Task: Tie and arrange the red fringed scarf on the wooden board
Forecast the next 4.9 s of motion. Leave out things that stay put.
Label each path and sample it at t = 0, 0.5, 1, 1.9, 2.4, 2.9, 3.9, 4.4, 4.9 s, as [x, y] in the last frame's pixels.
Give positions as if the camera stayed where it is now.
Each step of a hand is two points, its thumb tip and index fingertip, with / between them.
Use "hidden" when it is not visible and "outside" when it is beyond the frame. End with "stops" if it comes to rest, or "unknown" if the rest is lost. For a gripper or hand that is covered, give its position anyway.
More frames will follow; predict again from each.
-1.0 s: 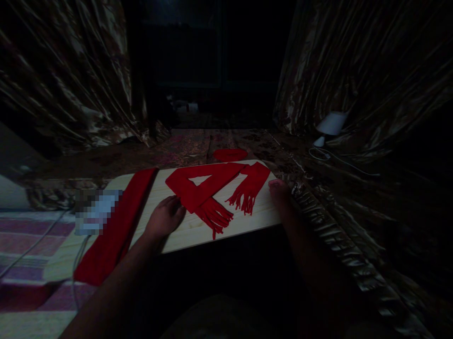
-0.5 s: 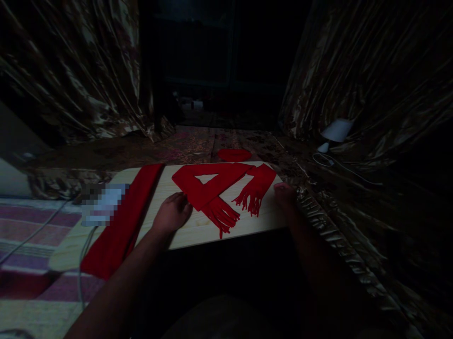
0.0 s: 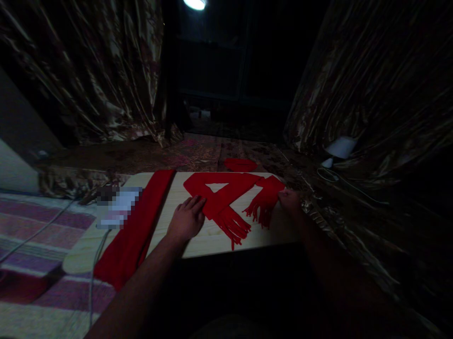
red fringed scarf: [235, 186] [227, 191] [220, 197] [222, 199] [218, 194] [235, 190] [233, 198] [229, 197] [217, 194]
left hand: [201, 212]/[205, 199] [201, 212]/[204, 200] [201, 212]/[202, 198] [201, 216]/[203, 206] [201, 216]/[203, 206] [198, 211]/[200, 209] [189, 206]/[188, 207] [190, 205]/[184, 200] [196, 208]/[196, 209]
right hand: [279, 193]/[277, 195] [237, 191]/[226, 182] [228, 191]/[223, 192] [221, 214]/[225, 210] [217, 196]/[214, 194] unknown

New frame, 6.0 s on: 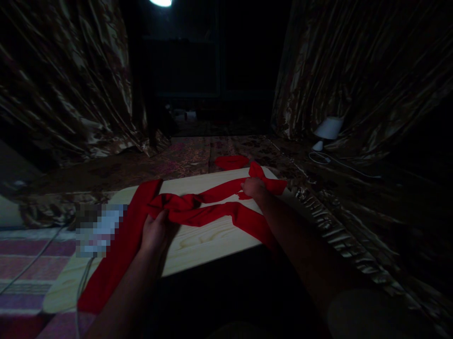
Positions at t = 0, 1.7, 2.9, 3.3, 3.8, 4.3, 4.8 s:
red fringed scarf: [210, 196] [209, 185] [190, 189] [194, 195] [205, 191] [190, 199] [190, 199]
left hand: [171, 208]/[168, 204] [178, 194]/[164, 188] [164, 204]/[175, 187] [163, 204]/[182, 189] [185, 200]/[189, 200] [187, 199]/[191, 195] [188, 200]/[192, 198]

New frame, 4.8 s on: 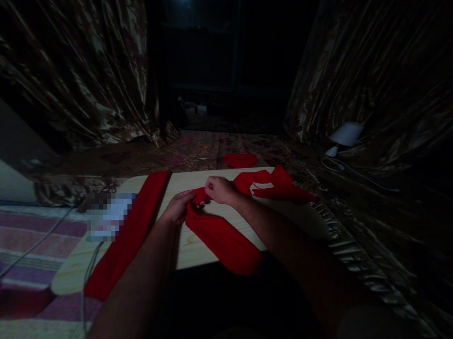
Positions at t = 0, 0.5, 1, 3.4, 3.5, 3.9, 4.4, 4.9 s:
red fringed scarf: [200, 195] [213, 191] [217, 180] [216, 158] [215, 164] [227, 162] [226, 176] [221, 178]
left hand: [198, 196]/[202, 194] [197, 195]/[199, 185] [209, 202]/[203, 193] [155, 176]/[157, 172] [164, 179]/[165, 173] [190, 177]/[188, 176] [194, 185]/[187, 188] [182, 182]/[180, 180]
right hand: [208, 187]/[206, 190] [225, 191]/[219, 185] [231, 164]/[230, 162] [260, 157]/[260, 150] [262, 158]/[263, 153] [276, 156]/[278, 150] [257, 176]/[257, 171] [236, 182]/[231, 164]

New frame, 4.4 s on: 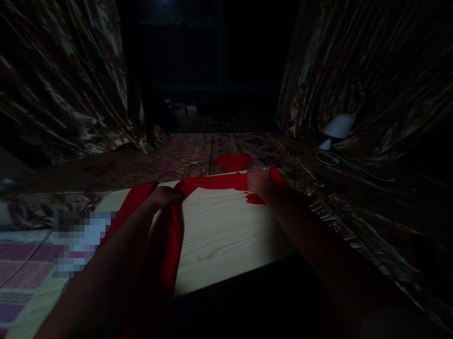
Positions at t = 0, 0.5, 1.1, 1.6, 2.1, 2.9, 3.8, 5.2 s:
red fringed scarf: [217, 182] [211, 185] [217, 189] [214, 187] [211, 186] [210, 188] [213, 188] [219, 186]
left hand: [182, 195]/[175, 199] [168, 193]/[166, 191] [161, 194]/[158, 192] [170, 191]/[164, 191] [171, 192]/[166, 196] [170, 192]/[169, 194] [173, 194]/[171, 187] [180, 195]/[179, 191]
right hand: [249, 179]/[249, 174] [228, 188]/[221, 168] [252, 192]/[242, 185] [245, 192]/[241, 187] [203, 211]/[206, 213] [180, 212]/[183, 206] [226, 237]/[221, 238] [254, 168]/[254, 166]

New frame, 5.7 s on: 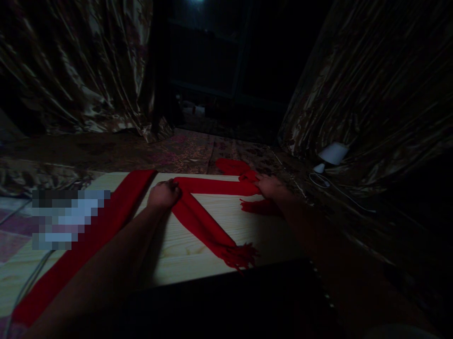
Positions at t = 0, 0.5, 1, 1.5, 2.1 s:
right hand: [260, 188]/[253, 185] [258, 184]/[262, 181] [266, 181]/[271, 181] [258, 186]/[252, 180] [250, 172]/[250, 173]

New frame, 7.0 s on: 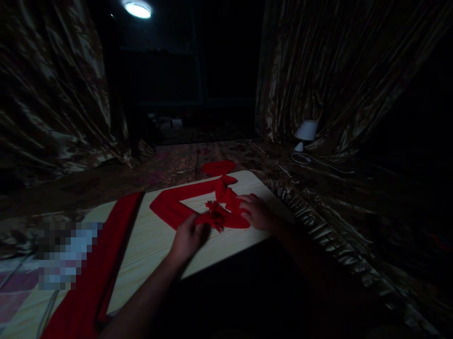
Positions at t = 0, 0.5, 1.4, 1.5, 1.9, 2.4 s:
red fringed scarf: [204, 187] [200, 189] [196, 190] [196, 190] [197, 189] [198, 211]
left hand: [204, 223]/[206, 218] [165, 184]/[162, 183] [163, 185]/[160, 185] [162, 185]/[159, 185] [164, 185]/[163, 186] [198, 231]/[194, 215]
right hand: [243, 214]/[239, 212] [189, 238]/[183, 235] [185, 248]/[185, 228] [187, 251]/[187, 229] [179, 256]/[175, 241] unknown

